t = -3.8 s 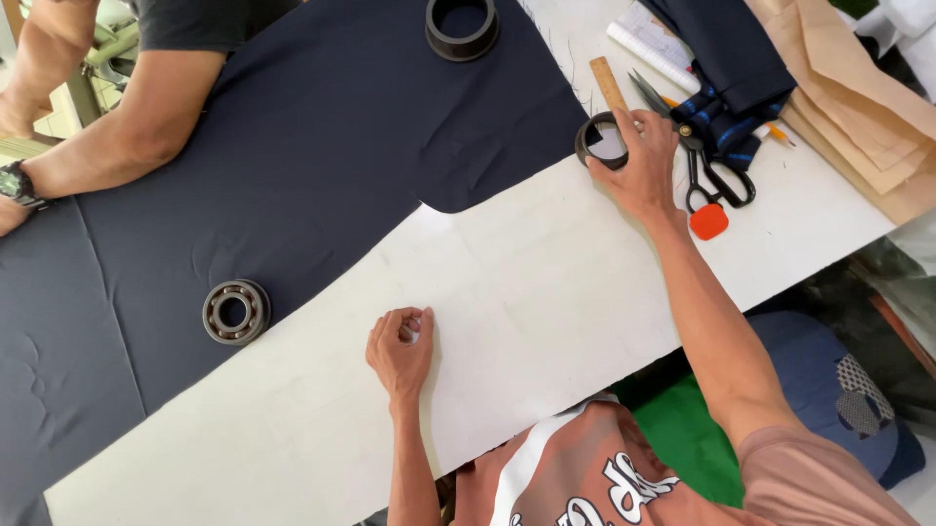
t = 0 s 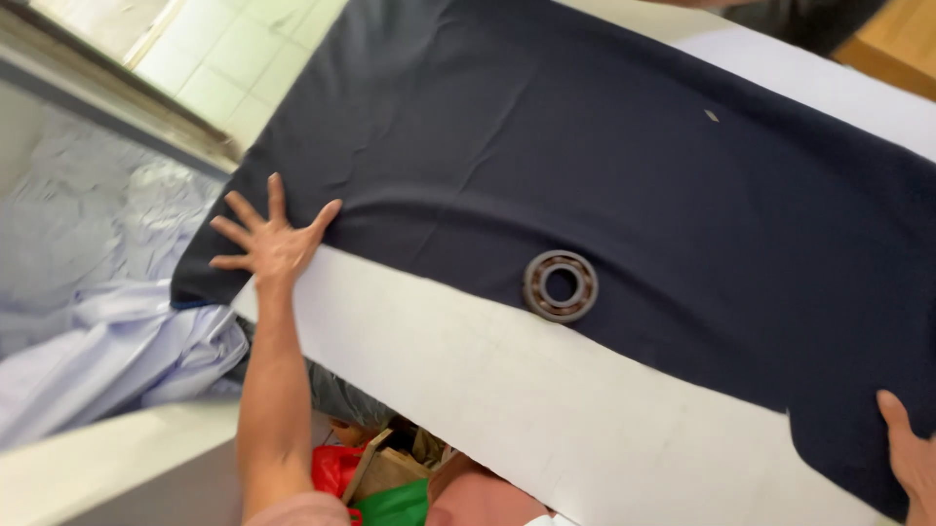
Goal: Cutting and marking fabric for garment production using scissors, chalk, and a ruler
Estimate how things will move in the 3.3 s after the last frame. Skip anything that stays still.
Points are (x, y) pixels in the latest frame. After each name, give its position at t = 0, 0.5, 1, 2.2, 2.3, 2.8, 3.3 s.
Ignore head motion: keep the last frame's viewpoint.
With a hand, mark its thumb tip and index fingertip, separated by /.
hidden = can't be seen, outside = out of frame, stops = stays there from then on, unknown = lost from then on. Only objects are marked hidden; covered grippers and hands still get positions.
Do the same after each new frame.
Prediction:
navy fabric piece: (585, 197) (605, 224) (608, 247) stops
left hand: (335, 201)/(269, 176) (313, 215)/(242, 192) unknown

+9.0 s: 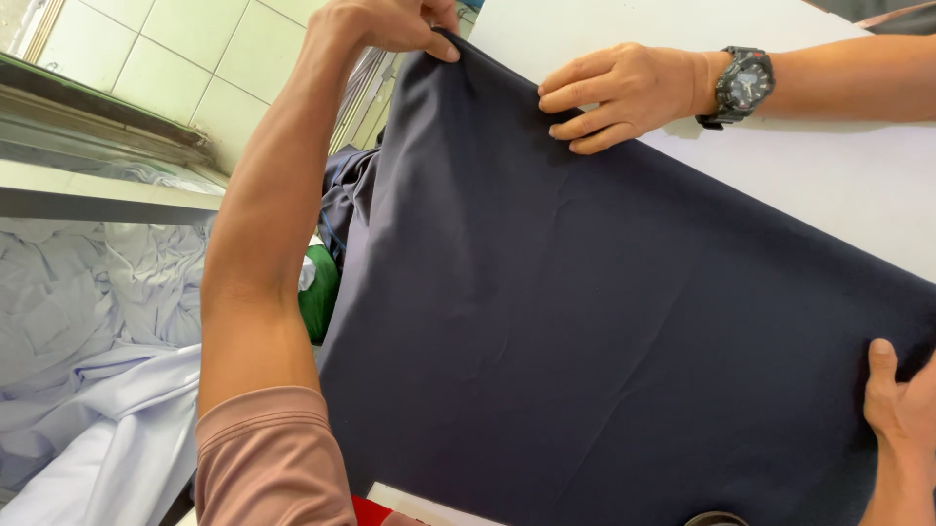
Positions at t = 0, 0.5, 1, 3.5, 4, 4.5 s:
navy fabric piece: (658, 351) (661, 353) (687, 362) (680, 345) stops
left hand: (453, 56)/(439, 43) (470, 57)/(460, 60) (476, 45)/(434, 56) (611, 379)/(570, 325) (477, 393)/(433, 356) (531, 475)/(493, 448)

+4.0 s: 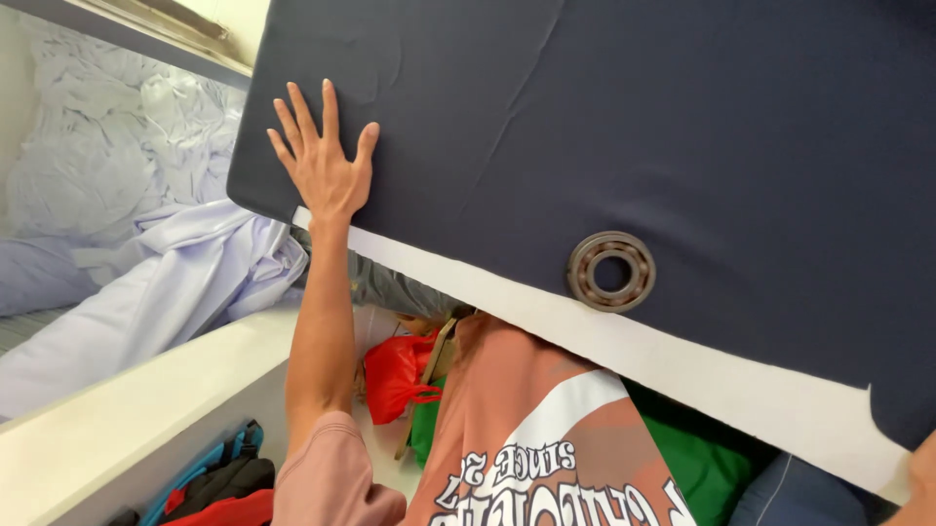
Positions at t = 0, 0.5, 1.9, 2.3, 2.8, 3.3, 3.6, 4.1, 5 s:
metal ball bearing weight: (611, 272) (611, 272) (594, 307) (631, 268) (634, 269) (634, 269) (634, 269) (634, 269) (644, 271)
left hand: (370, 120)/(322, 79) (422, 198)/(367, 150) (544, 274)/(536, 235) (542, 270)/(535, 234) (387, 192)/(353, 172) (325, 181)/(302, 173) (443, 187)/(425, 171) (615, 222)/(607, 203) (674, 323)/(692, 247)

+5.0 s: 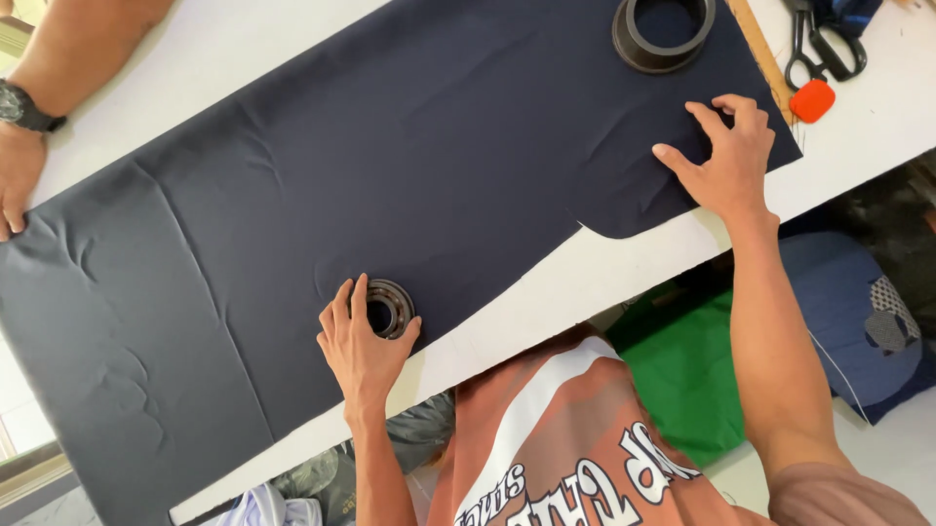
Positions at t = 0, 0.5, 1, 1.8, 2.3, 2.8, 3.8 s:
metal ball bearing weight: (382, 311) (377, 292) outside outside outside stops
left hand: (415, 325)/(363, 280) (413, 294)/(358, 253) (568, 18)/outside outside (668, 129)/(666, 119) outside (502, 94)/(494, 102)
right hand: (658, 153)/(687, 113) (662, 155)/(693, 100) (678, 155)/(696, 97) (694, 153)/(711, 94) (739, 142)/(752, 110) (783, 118)/(818, 94) (865, 138)/(883, 141)

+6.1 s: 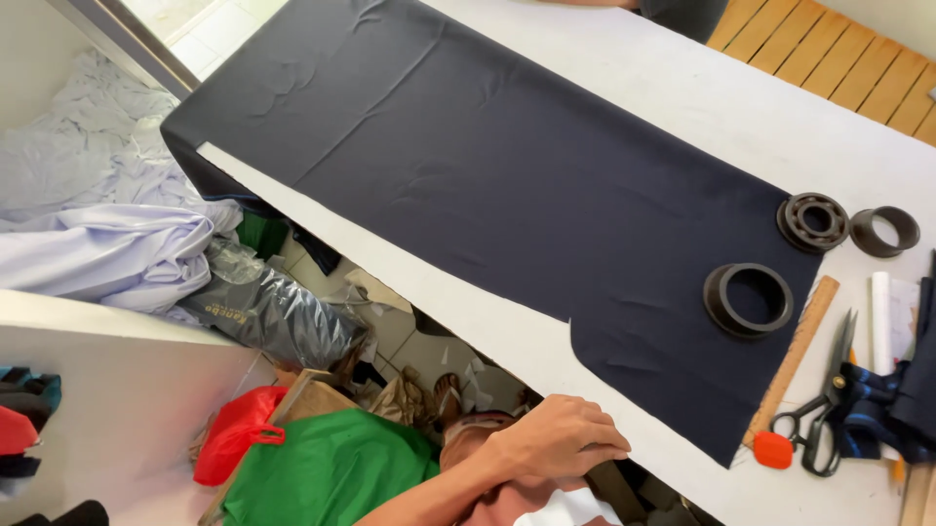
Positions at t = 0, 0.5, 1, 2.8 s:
left hand: (623, 449)/(622, 452) (523, 458)/(540, 450) (428, 365)/(443, 311) unknown

